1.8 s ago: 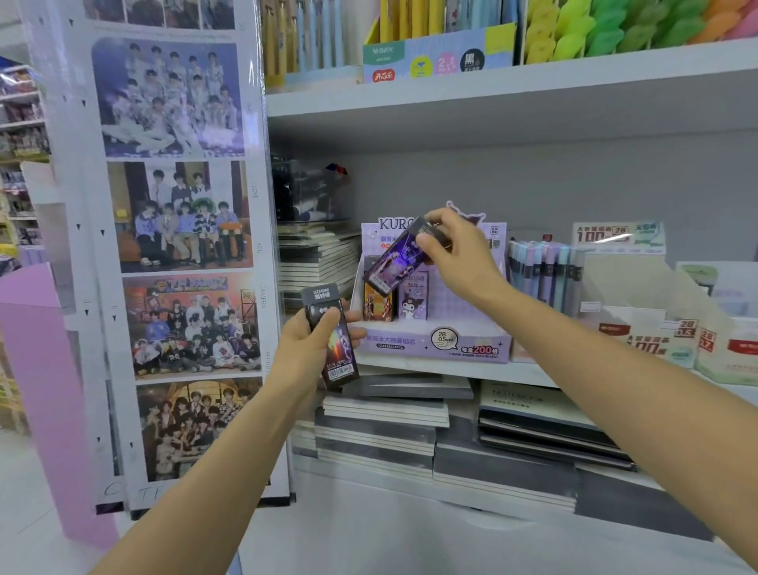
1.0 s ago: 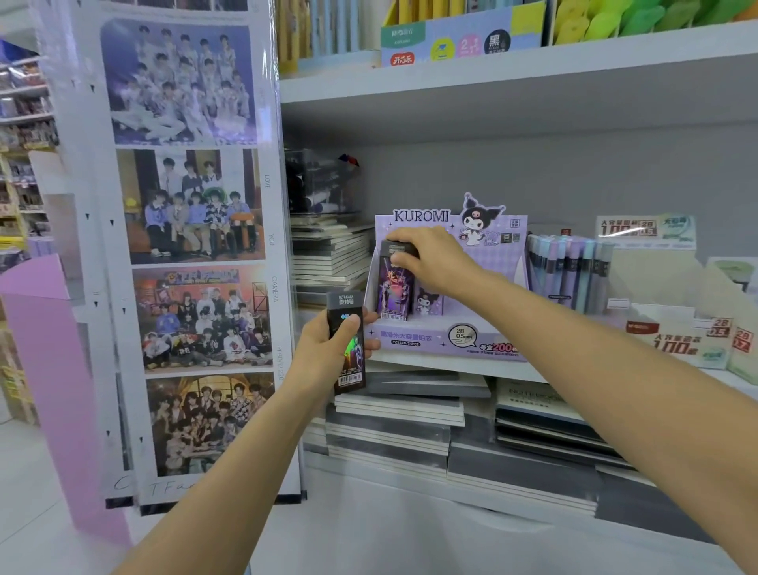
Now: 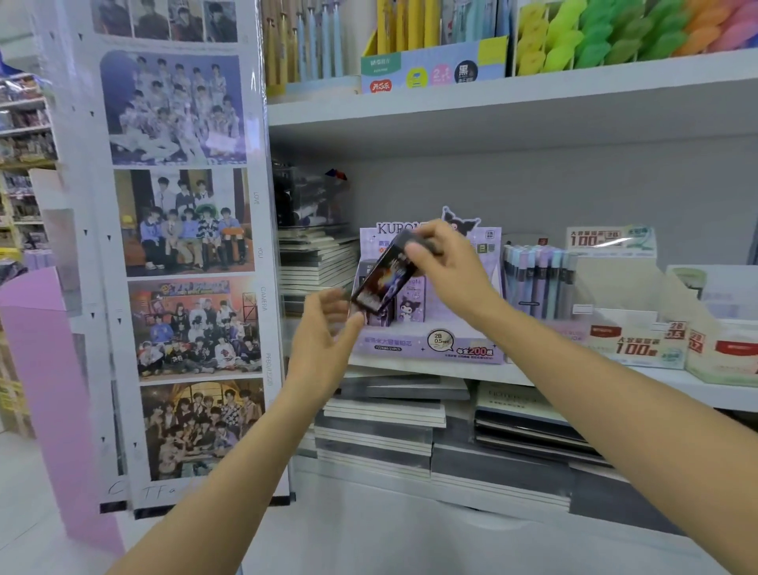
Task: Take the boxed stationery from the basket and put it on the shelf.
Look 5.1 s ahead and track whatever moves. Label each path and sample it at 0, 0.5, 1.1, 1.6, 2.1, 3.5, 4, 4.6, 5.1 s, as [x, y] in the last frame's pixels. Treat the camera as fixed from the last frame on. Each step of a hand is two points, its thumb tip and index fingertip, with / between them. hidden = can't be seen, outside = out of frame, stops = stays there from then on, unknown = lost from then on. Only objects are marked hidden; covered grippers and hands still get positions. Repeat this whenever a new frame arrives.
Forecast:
black box with red holographic artwork: [387, 275] [383, 294] [370, 300] stops
left hand: [360, 313]/[343, 292] [370, 373]/[369, 321] [372, 372]/[371, 322] [373, 372]/[370, 319] [431, 521]/[438, 499] outside outside outside outside
right hand: [407, 246]/[407, 246] [389, 267]/[394, 267] [367, 277]/[361, 265] [375, 292]/[363, 256] [470, 495]/[454, 483] outside outside outside outside

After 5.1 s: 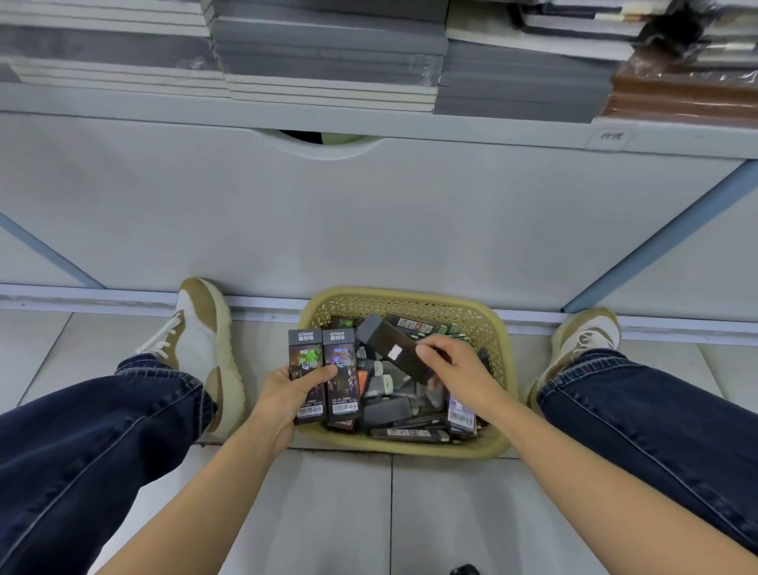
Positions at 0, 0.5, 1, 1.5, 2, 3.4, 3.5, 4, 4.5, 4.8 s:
black box with dark holographic artwork: [308, 375] [319, 366] [315, 336] [115, 13] hidden hidden hidden hidden outside outside
black box with dark brown artwork: [341, 375] [356, 361] [351, 363] [217, 122] hidden hidden outside hidden outside outside
black box with orange artwork: [397, 349] [378, 354] [366, 335] [235, 21] hidden hidden hidden hidden hidden hidden
left hand: [336, 370]/[330, 362] [349, 359]/[342, 352] [354, 336]/[348, 326] [223, 46]/[230, 45] unknown
right hand: [419, 348]/[412, 352] [374, 372]/[386, 366] [360, 350]/[369, 318] [253, 71]/outside unknown

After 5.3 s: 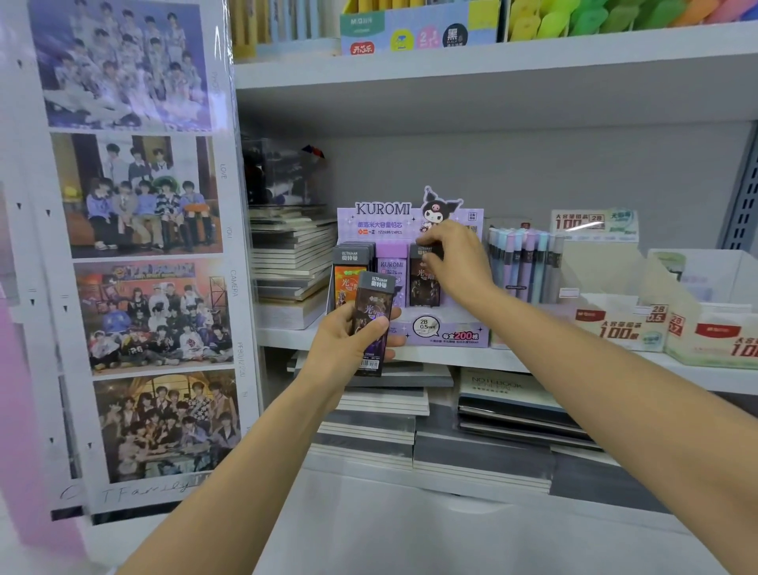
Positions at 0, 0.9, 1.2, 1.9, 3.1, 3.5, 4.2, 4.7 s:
black box with dark holographic artwork: [372, 322] [458, 245] [435, 273] [428, 279] hidden hidden hidden hidden
left hand: [384, 317]/[387, 302] [424, 346]/[422, 304] [414, 364]/[418, 310] [413, 364]/[421, 306] outside outside outside outside
right hand: [426, 251]/[420, 235] [466, 215]/[460, 202] [440, 245]/[434, 234] [430, 264]/[429, 237] outside outside outside outside

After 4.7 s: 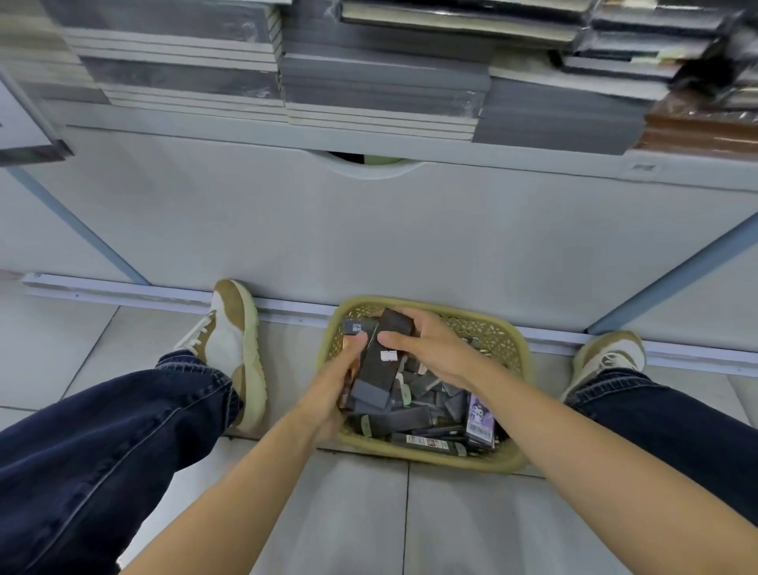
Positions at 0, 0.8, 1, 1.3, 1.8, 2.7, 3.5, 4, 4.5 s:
black box with orange holographic artwork: [354, 344] hidden hidden hidden hidden outside outside outside hidden
black box with violet artwork and sticker: [383, 359] [336, 365] [337, 335] [313, 266] outside outside outside outside hidden
black box with dark artwork and sticker: hidden hidden hidden [335, 227] [254, 94] outside outside outside outside
black box with shiny orange artwork: hidden [392, 333] [393, 301] [386, 264] outside outside outside stops
left hand: [370, 338]/[388, 351] [339, 307]/[361, 335] [372, 309]/[372, 307] [367, 249]/[350, 242] outside outside outside outside outside
right hand: [377, 336]/[374, 316] [408, 341]/[397, 365] [410, 305]/[384, 342] [389, 254]/[387, 201] unknown

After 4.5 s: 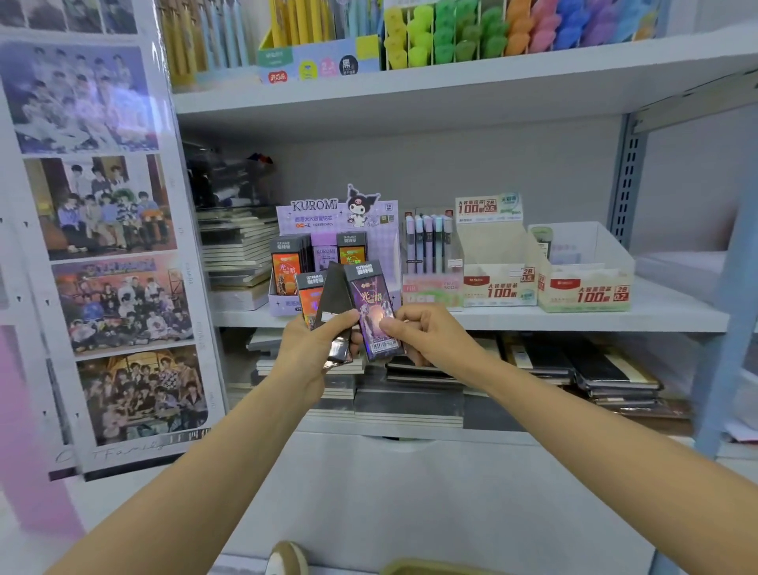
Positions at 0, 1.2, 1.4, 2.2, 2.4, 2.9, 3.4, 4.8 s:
black box with orange holographic artwork: [311, 302] [292, 276] [275, 277] [268, 281] [267, 280] [291, 286] [313, 290] [292, 295]
black box with violet artwork and sticker: [373, 311] [347, 258] [337, 256] [332, 261] [333, 262] [332, 247] hidden hidden
black box with dark artwork and sticker: [335, 311] [310, 284] [295, 284] [294, 286] [294, 287] [331, 291] [350, 277] [333, 261]
left hand: [360, 312]/[356, 312] [312, 292]/[309, 285] [298, 289]/[298, 282] [296, 291]/[301, 285] [297, 291]/[300, 283] [322, 288]/[325, 286] [351, 276]/[348, 277] [303, 294]/[304, 287]
right hand: [382, 318]/[388, 338] [349, 237]/[349, 227] [344, 236]/[341, 226] [339, 242]/[333, 223] [336, 244]/[335, 224] [350, 274]/[340, 255] [379, 285]/[368, 288] [336, 250]/[329, 228]

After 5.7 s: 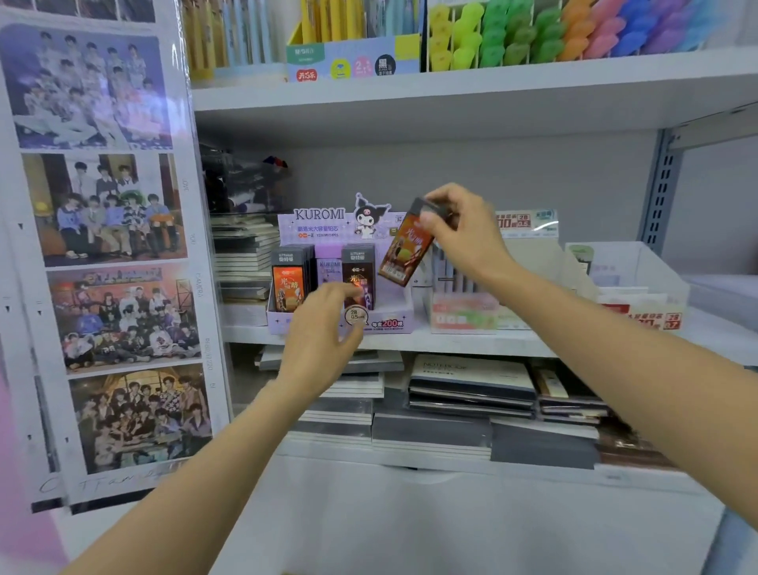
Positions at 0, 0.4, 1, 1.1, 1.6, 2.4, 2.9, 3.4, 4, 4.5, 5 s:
black box with orange holographic artwork: [411, 243] [398, 252] [390, 270] [388, 270] [388, 273] hidden hidden hidden hidden hidden hidden
left hand: [363, 317]/[359, 288] [362, 342]/[373, 304] [345, 346]/[365, 312] [346, 346]/[366, 312] [354, 346]/[372, 307] outside outside outside outside outside outside
right hand: [425, 214]/[423, 208] [404, 229]/[401, 221] [389, 243]/[383, 237] [396, 245]/[383, 232] [398, 250]/[386, 235] outside outside outside outside outside outside

